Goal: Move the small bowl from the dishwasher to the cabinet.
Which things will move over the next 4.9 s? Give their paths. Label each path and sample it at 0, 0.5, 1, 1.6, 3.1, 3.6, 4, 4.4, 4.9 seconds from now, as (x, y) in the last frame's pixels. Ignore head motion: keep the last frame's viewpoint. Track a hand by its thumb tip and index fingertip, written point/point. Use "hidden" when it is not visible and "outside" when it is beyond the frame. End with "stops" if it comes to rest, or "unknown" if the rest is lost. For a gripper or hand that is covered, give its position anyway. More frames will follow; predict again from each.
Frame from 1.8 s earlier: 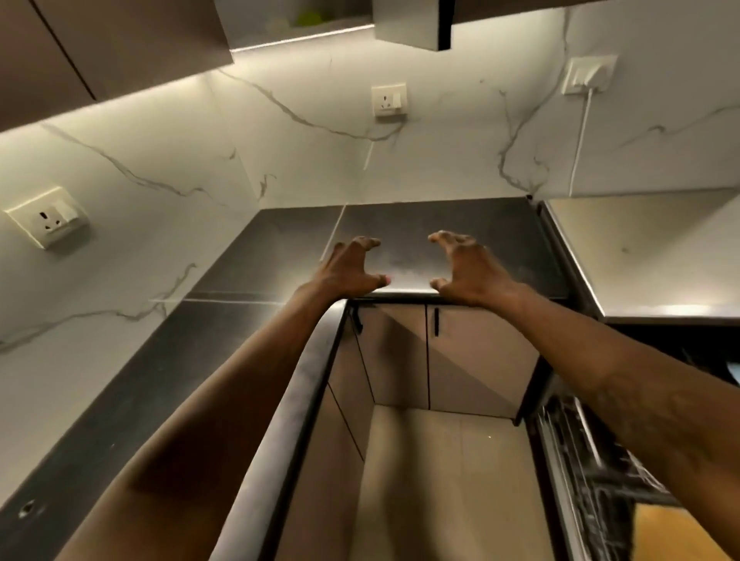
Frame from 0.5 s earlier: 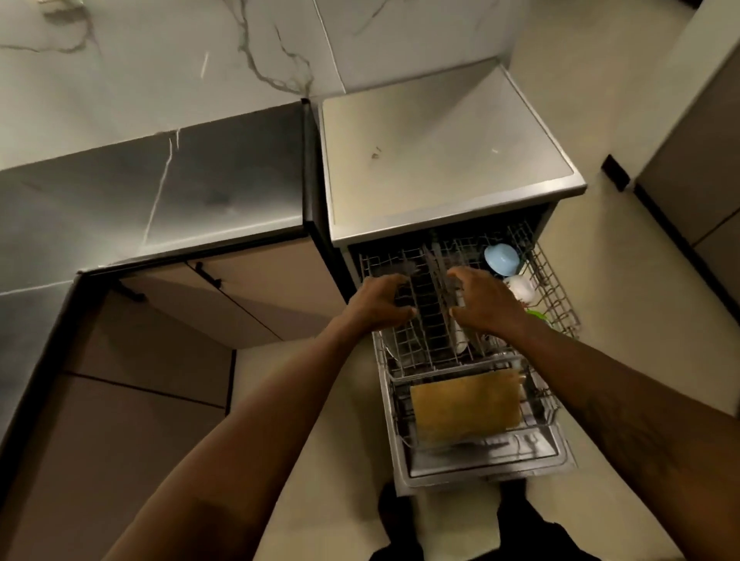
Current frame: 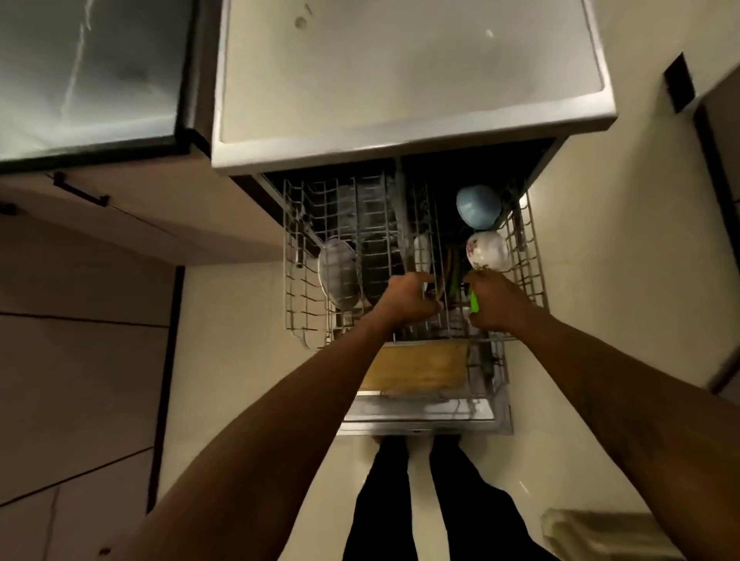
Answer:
small round green bowl: (474, 302) (480, 306) (447, 269) (422, 278) (408, 282) (336, 312) (210, 363) outside outside
small white floral bowl: (488, 251) (488, 251) (488, 251) (479, 251) (401, 265) hidden hidden hidden hidden
small light blue bowl: (479, 206) (479, 206) (479, 206) (479, 206) hidden (364, 262) (221, 305) outside outside
left hand: (441, 308)/(434, 290) (456, 300)/(446, 296) (426, 255)/(454, 271) (388, 261)/(414, 272) (377, 244)/(399, 259) (348, 261)/(370, 257) (197, 298)/(239, 280) outside outside
right hand: (473, 322)/(475, 296) (497, 320)/(483, 295) (444, 295)/(455, 252) (483, 260)/(461, 232) unknown

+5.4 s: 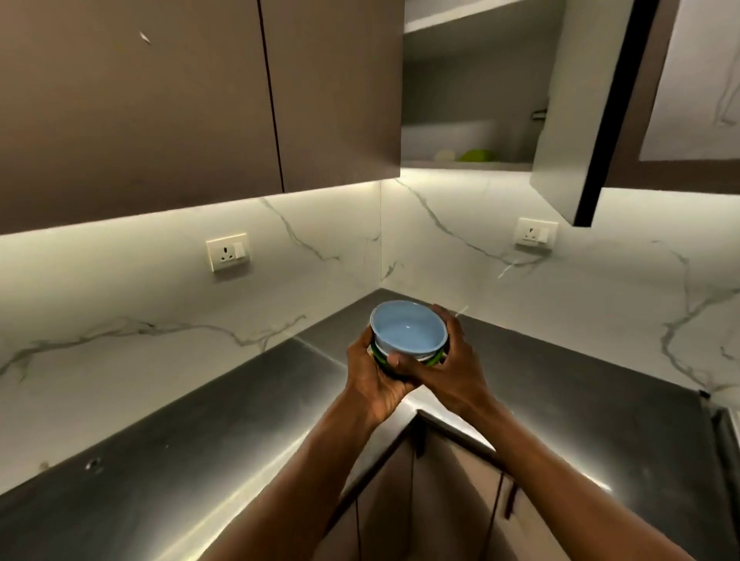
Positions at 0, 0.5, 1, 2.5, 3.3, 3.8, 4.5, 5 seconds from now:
small round green bowl: (407, 359) (400, 211) (421, 120) (448, 27) (446, 2) outside outside (459, 3)
small white floral bowl: (408, 353) (404, 203) (425, 110) (449, 10) outside outside outside outside
small light blue bowl: (408, 330) (402, 182) (424, 94) hidden hidden hidden outside outside
left hand: (384, 323)/(412, 330) (389, 182)/(411, 193) (407, 93)/(423, 101) (430, 3)/(448, 16) outside outside outside (454, 4)/(451, 2)
right hand: (391, 362)/(427, 309) (394, 194)/(428, 165) (415, 103)/(446, 80) outside outside outside outside outside

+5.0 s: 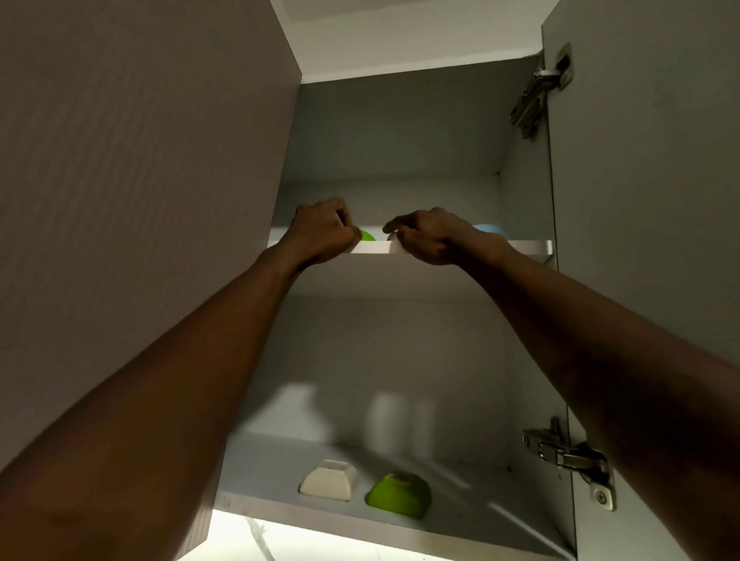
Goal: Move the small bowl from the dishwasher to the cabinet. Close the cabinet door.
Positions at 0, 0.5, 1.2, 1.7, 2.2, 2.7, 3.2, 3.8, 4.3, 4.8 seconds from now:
brown ribbed cabinet door: (650, 243) (650, 243) (650, 243) (650, 243) (650, 243) outside outside (637, 43) (453, 238) (430, 304)
left hand: (357, 234)/(350, 231) (349, 248)/(336, 229) (306, 337)/(266, 252) unknown
right hand: (401, 229)/(387, 228) (406, 237)/(401, 216) (361, 348)/(378, 271) unknown

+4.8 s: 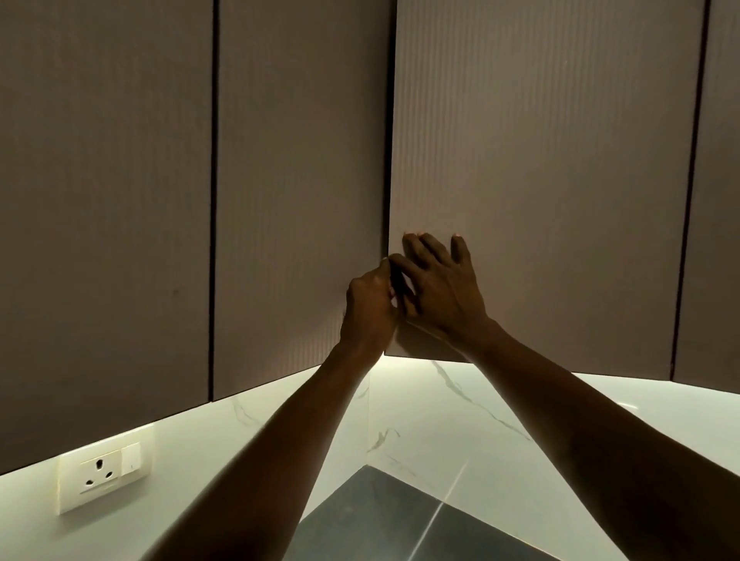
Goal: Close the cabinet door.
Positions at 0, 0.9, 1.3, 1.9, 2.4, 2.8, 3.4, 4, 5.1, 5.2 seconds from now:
brown ribbed cabinet door: (541, 185) (558, 198) (493, 185) stops
brown cabinet door with white chip: (106, 214) (106, 214) (106, 214) (106, 214) (106, 214) (106, 214) outside outside hidden outside
left hand: (383, 276)/(390, 287) (464, 292)/(453, 281) (453, 315)/(434, 276) (290, 389)/(290, 304) unknown
right hand: (393, 288)/(396, 261) (456, 299)/(457, 270) (442, 310)/(449, 273) (305, 357)/(313, 298) unknown

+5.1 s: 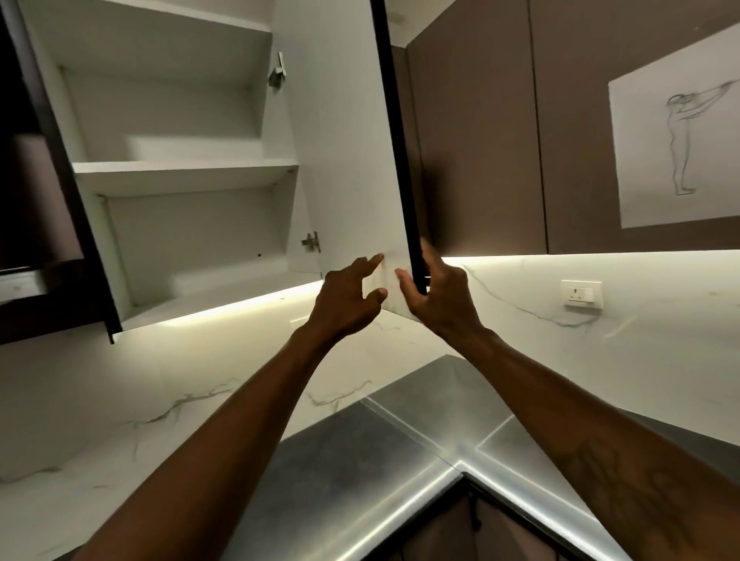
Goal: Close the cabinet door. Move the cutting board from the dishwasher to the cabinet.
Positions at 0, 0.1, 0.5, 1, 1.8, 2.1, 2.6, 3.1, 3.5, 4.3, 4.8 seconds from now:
brown cabinet door with white chip: (345, 150) (364, 151) (392, 154) (389, 171) stops
left hand: (387, 289)/(379, 251) (401, 292)/(397, 249) (421, 296)/(417, 244) (414, 328)/(405, 273) outside/(459, 557) outside unknown
right hand: (397, 272)/(415, 237) (422, 263)/(444, 236) (471, 249)/(490, 230) (439, 303)/(445, 264) outside outside unknown

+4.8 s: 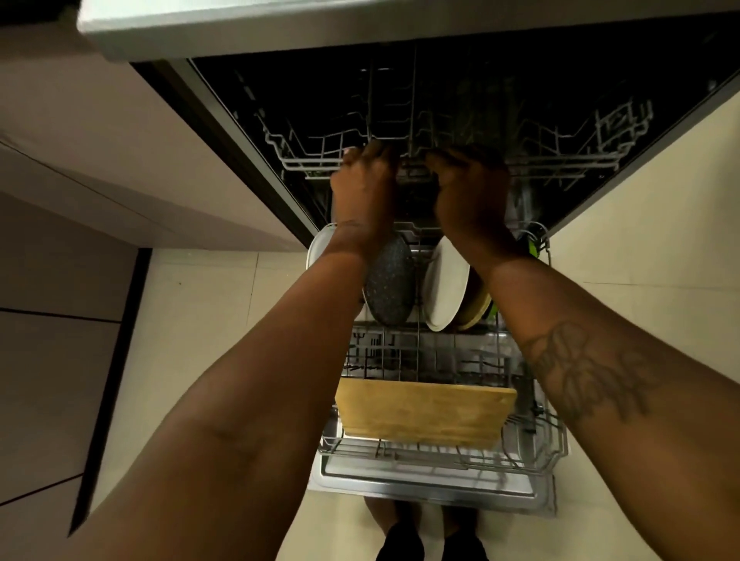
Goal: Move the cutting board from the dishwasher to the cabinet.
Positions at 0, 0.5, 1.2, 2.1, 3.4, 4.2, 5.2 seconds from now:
wire dishwasher rack for bowls: (451, 133) (457, 161) (457, 161) (457, 161) hidden hidden hidden
wooden cutting board: (424, 413) (424, 413) (409, 416) outside hidden hidden hidden
left hand: (382, 177)/(388, 167) (404, 346)/(404, 321) (342, 384)/(329, 409) outside unknown
right hand: (439, 171)/(427, 155) (423, 325)/(426, 319) (432, 423)/(433, 410) unknown

